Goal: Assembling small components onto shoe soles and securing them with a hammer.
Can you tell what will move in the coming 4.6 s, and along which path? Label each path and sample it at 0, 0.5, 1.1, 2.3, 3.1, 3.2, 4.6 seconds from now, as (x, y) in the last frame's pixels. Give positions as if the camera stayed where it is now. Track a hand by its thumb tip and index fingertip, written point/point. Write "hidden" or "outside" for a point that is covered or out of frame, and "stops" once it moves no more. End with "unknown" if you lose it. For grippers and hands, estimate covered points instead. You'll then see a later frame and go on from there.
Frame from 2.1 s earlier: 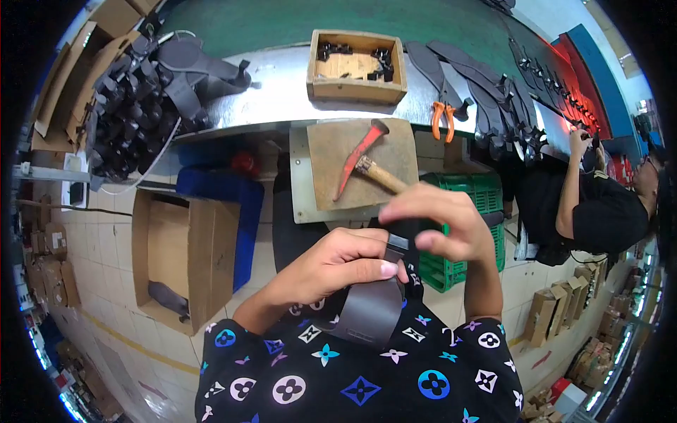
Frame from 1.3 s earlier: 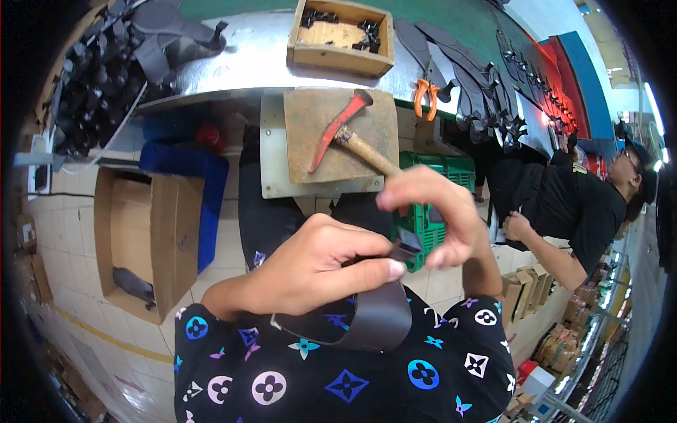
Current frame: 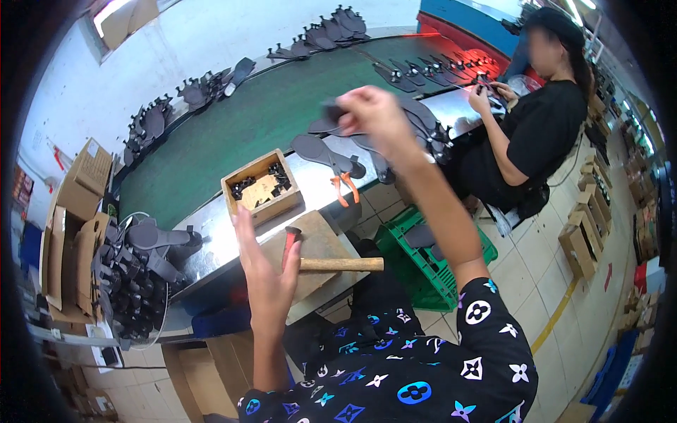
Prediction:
red-headed hammer with wooden handle: (320, 263) (355, 271) (425, 263) (352, 215) (326, 202) (324, 203) (315, 244)
dark gray heeled shoe sole: (336, 111) (261, 288) (303, 276) (303, 276) (311, 279) (311, 281) (323, 288)
small black heel tip with pin: hidden hidden hidden (304, 241) (296, 223) (297, 223) hidden
left hand: (294, 244)/(259, 212) (253, 271)/(242, 255) (267, 186)/(263, 181) (307, 264)/(300, 261) (299, 233)/(291, 222) (299, 235)/(292, 225) (301, 256)/(259, 218)
right hand: (341, 99)/(340, 102) (356, 276)/(354, 257) (412, 263)/(412, 264) (311, 246)/(303, 230) (308, 226)/(306, 219) (306, 227)/(304, 219) (320, 262)/(307, 239)

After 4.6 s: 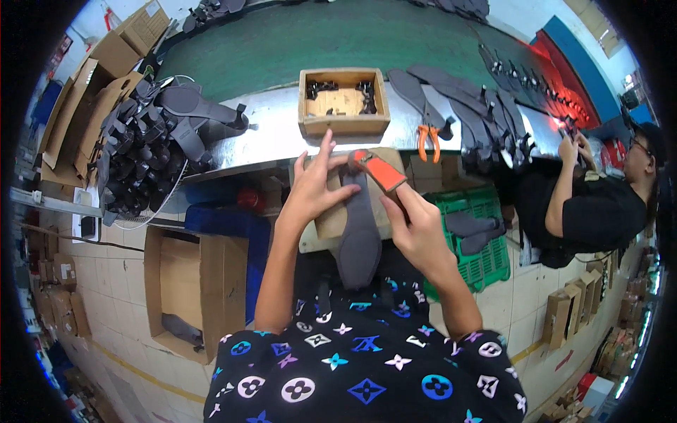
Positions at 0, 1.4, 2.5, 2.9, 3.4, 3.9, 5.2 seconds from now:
red-headed hammer with wooden handle: (388, 184) (371, 211) (371, 211) (371, 211) (446, 184) (402, 198) (364, 219)
dark gray heeled shoe sole: (360, 231) (371, 367) (374, 346) (379, 328) (366, 263) (371, 227) (389, 367)
small black heel tip with pin: hidden (407, 319) (399, 278) (389, 255) (362, 181) hidden (399, 300)
left hand: (356, 188)/(329, 129) (390, 339)/(388, 334) (397, 295)/(405, 317) (390, 270)/(404, 287) (365, 194)/(372, 186) (358, 183)/(353, 155) (386, 328)/(393, 325)
right hand: (390, 206)/(390, 176) (416, 336)/(399, 300) (420, 282)/(384, 274) (381, 233)/(390, 187) (427, 213)/(426, 202) (414, 230)/(414, 209) (405, 305)/(381, 290)

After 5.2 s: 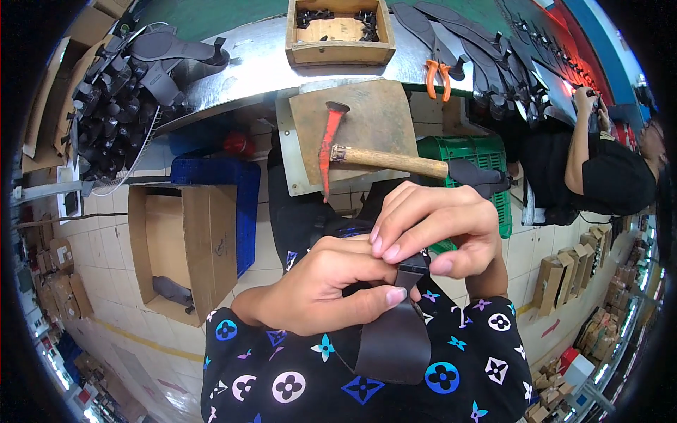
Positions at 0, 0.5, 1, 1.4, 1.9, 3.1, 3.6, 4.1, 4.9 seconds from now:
red-headed hammer with wooden handle: (363, 157) (363, 157) (363, 157) (363, 157) (394, 176) (497, 135) (493, 117) (392, 62) (357, 72)
dark gray heeled shoe sole: (394, 338) (261, 92) (246, 49) (246, 49) (246, 49) (246, 49) (246, 49) (253, 58) (244, 63)
dark gray heeled shoe sole: hidden hidden (483, 36) outside (326, 156) (347, 151) (347, 151) (347, 151) (353, 164)
small black heel tip with pin: hidden hidden hidden hidden hidden (373, 39) (411, 115) (364, 79) hidden
left hand: (397, 298)/(404, 293) (165, 71)/(170, 67) (175, 243)/(150, 207) (355, 94)/(331, 7) (337, 111)/(321, 100) (364, 40)/(363, 40) (394, 121)/(364, 95) (254, 78)/(260, 39) (354, 100)/(349, 83)
right hand: (423, 271)/(393, 250) (491, 115)/(484, 102) (506, 55)/(508, 46) (492, 26)/(492, 15) (416, 192)/(423, 165) (467, 133)/(462, 117) (426, 134)/(424, 109) (376, 89)/(377, 77) (366, 91)/(367, 75)

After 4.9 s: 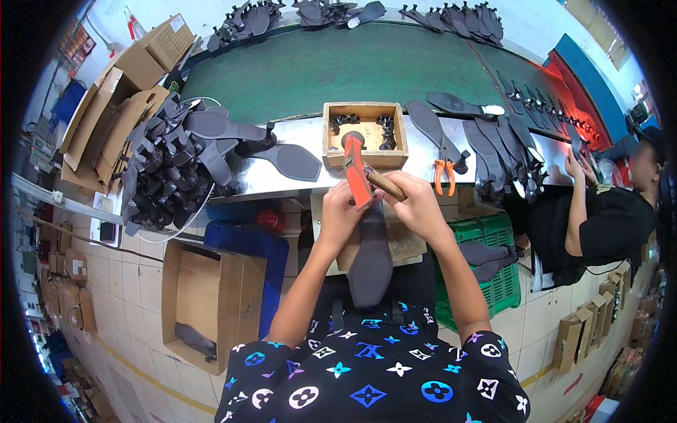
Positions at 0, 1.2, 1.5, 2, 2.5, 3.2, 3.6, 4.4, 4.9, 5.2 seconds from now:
red-headed hammer with wooden handle: (376, 178) (428, 201) (458, 228) (407, 219) (387, 235) (387, 235) (387, 235) (387, 235) (387, 235) (396, 237)
dark gray heeled shoe sole: (371, 254) (376, 259) (374, 258) (381, 259) (388, 330) (402, 376) (397, 300) (490, 258) stops
dark gray heeled shoe sole: hidden hidden hidden hidden hidden hidden hidden (526, 136) (405, 215) (338, 269)
small black heel tip with pin: hidden (376, 197) (372, 198) (382, 227) (395, 269) (415, 315) (382, 248) hidden hidden hidden
left hand: (374, 201)/(370, 186) (373, 207)/(375, 192) (375, 213)/(365, 175) (372, 222)/(370, 192) (396, 289)/(400, 297) (410, 334)/(427, 329) (402, 264)/(401, 245) (398, 229)/(394, 207) (399, 209)/(406, 164) (366, 225)/(311, 170)
right hand: (383, 194)/(383, 181) (416, 237)/(422, 211) (434, 265)/(442, 238) (419, 260)/(423, 238) (402, 260)/(394, 231) (439, 307)/(400, 322) (418, 323)/(398, 271) (531, 163)/(541, 158) (470, 216)/(469, 169) (398, 259)/(424, 232)

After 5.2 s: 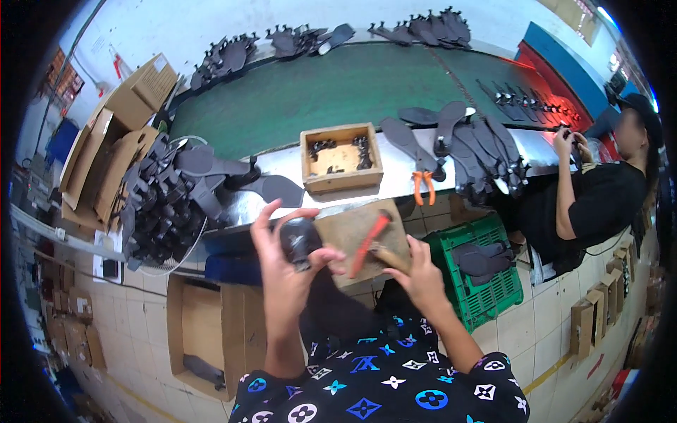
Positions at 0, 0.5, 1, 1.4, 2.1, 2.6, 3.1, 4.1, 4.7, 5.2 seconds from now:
red-headed hammer with wooden handle: (383, 253) (488, 281) (472, 245) (443, 227) (374, 199) (358, 211) (385, 203) (389, 251) (367, 248) (367, 248)
dark gray heeled shoe sole: (317, 286) (370, 270) (370, 270) (370, 270) (366, 274) (368, 276) (366, 274) (371, 283) (376, 362) (377, 392)
small black heel tip with pin: hidden hidden (366, 159) (390, 229) (358, 217) (357, 218) (355, 219) hidden (389, 313) (412, 357)
left hand: (338, 243)/(285, 199) (354, 161)/(347, 149) (363, 151)/(366, 157) (372, 231)/(383, 233) (359, 225)/(355, 212) (359, 227)/(351, 215) (359, 228)/(358, 215) (354, 236)/(354, 216) (387, 336)/(400, 334) (396, 375)/(409, 373)
right hand: (387, 273)/(408, 244) (470, 283)/(460, 286) (449, 248)/(444, 243) (389, 243)/(388, 210) (366, 215)/(365, 207) (373, 223)/(364, 209) (386, 231)/(387, 212) (387, 265)/(386, 249) (397, 321)/(380, 299) (413, 360)/(398, 343)

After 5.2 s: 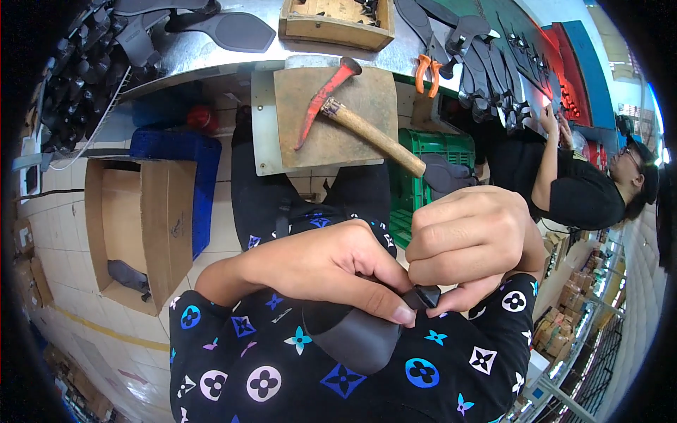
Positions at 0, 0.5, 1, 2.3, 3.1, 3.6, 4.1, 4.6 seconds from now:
dark gray heeled shoe sole: (358, 333) (363, 329) (384, 297) (360, 316) (360, 296) (364, 277) (453, 192) hidden
small black heel tip with pin: (426, 296) (429, 274) hidden (395, 253) (376, 226) (356, 227) hidden hidden
left hand: (404, 321)/(410, 315) (396, 304)/(402, 294) (388, 253)/(387, 239) (388, 284)/(390, 273) (378, 257)/(386, 256) (369, 238)/(375, 204) (423, 122)/(419, 63) (330, 97)/(333, 62)
right hand: (427, 302)/(415, 275) (431, 296)/(413, 247) (390, 234)/(366, 215) (416, 270)/(379, 232) (395, 226)/(365, 182) (393, 270)/(372, 190) (467, 188)/(469, 190) (494, 36)/(493, 31)

